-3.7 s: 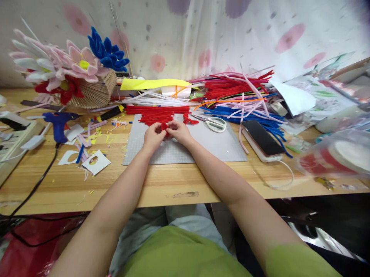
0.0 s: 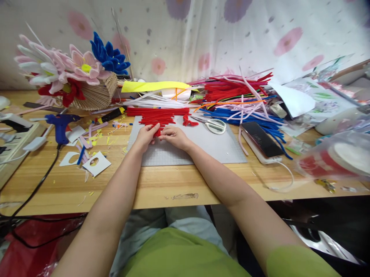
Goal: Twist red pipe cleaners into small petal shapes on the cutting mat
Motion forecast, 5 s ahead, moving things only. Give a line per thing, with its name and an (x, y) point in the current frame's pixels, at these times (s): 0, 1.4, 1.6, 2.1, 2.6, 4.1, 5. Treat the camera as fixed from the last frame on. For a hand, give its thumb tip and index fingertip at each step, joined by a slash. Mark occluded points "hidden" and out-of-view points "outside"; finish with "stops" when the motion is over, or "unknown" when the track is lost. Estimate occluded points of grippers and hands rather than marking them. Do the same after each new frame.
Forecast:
red pipe cleaner petal: (157, 132) (159, 133) (159, 132) (153, 132) (158, 131) (171, 128) (166, 130)
left hand: (163, 124)/(158, 132) (161, 122)/(157, 129) (160, 125)/(155, 130) (154, 121)/(151, 128) (156, 122)/(154, 128) (167, 122)/(161, 129) (173, 130)/(170, 130)
right hand: (157, 138)/(160, 141) (159, 141)/(164, 142) (163, 139)/(163, 139) (244, 128)/(237, 120) (253, 132)/(246, 125) (176, 124)/(177, 132) (170, 139)/(169, 140)

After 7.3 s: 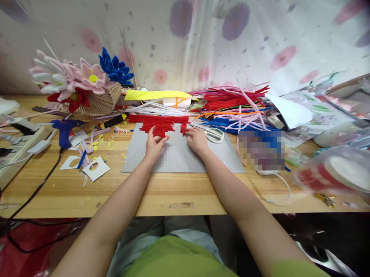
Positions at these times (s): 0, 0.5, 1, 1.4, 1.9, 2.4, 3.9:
red pipe cleaner petal: (160, 132) (176, 127) (180, 126) stops
long red pipe cleaner piece: hidden hidden hidden (160, 136) (163, 139) (172, 140) (153, 136)
left hand: (168, 137)/(156, 126) (177, 131)/(175, 127) (177, 131)/(175, 123) (152, 136)/(156, 131) (158, 138)/(158, 139) (174, 145)/(173, 143) (155, 131)/(151, 132)
right hand: (188, 137)/(183, 135) (202, 132)/(196, 130) (193, 135)/(187, 137) (191, 135)/(186, 137) (187, 133)/(184, 133) (173, 141)/(174, 138) (167, 139)/(167, 137)

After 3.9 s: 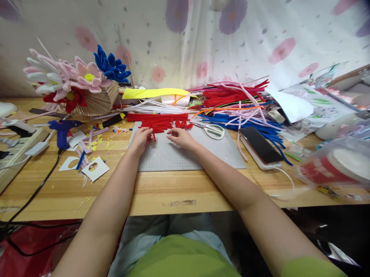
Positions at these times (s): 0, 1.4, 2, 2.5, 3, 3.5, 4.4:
long red pipe cleaner piece: (152, 135) (167, 139) (166, 137) (170, 134) (171, 134) (172, 134) (176, 132)
left hand: (154, 130)/(150, 130) (165, 137)/(160, 133) (165, 131)/(162, 134) (170, 137)/(166, 138) (167, 139)/(168, 141) (169, 140)/(169, 144) (172, 138)/(171, 140)
right hand: (167, 137)/(166, 135) (169, 131)/(170, 133) (164, 136)/(168, 139) (170, 126)/(174, 128) (172, 125)/(171, 129) (175, 125)/(174, 128) (181, 123)/(180, 125)

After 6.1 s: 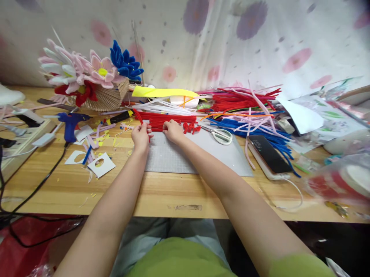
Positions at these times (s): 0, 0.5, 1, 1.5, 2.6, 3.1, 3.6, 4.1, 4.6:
long red pipe cleaner piece: (143, 125) (143, 126) (145, 128) (149, 128) (165, 134) (165, 134) (167, 135) (160, 134) (159, 135)
short red pipe cleaner piece: (160, 130) (164, 137) stops
red pipe cleaner piece: hidden hidden (168, 122) (177, 115) (174, 137) (174, 137) (177, 135) (174, 137) (172, 138)
left hand: (145, 121)/(147, 125) (145, 125)/(148, 127) (143, 125)/(148, 125) (152, 123)/(153, 125) (175, 132)/(175, 136) (176, 134)/(173, 135) (177, 133)/(178, 136) (170, 128)/(171, 130) (169, 127)/(170, 130)
right hand: (164, 130)/(163, 130) (170, 135)/(168, 134) (171, 123)/(169, 124) (186, 115)/(181, 115) (178, 141)/(177, 144) (177, 140)/(177, 143) (181, 136)/(180, 138) (174, 141)/(176, 144) (173, 140)/(175, 144)

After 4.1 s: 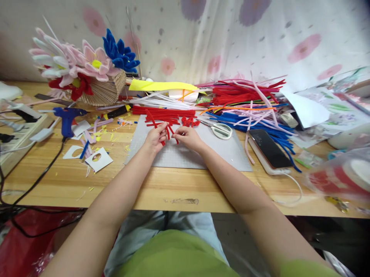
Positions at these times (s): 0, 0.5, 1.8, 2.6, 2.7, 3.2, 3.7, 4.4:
long red pipe cleaner piece: (157, 129) (156, 129) (159, 128) (162, 129) (163, 129) (151, 126) (168, 130) (173, 139)
red pipe cleaner piece: (171, 132) (170, 132) (171, 136) (172, 140) (173, 142) (166, 135) (175, 143) (191, 132)
left hand: (168, 122)/(168, 125) (167, 122)/(167, 124) (172, 122)/(168, 131) (176, 127)/(172, 130) (178, 128)/(173, 131) (162, 120)/(159, 126) (179, 131)/(176, 135) (176, 137)/(177, 135)
right hand: (172, 136)/(174, 138) (170, 135)/(173, 139) (169, 142)/(174, 144) (171, 134)/(174, 132) (172, 136)/(175, 132) (168, 145)/(170, 135) (174, 136)/(176, 128) (189, 130)/(188, 122)

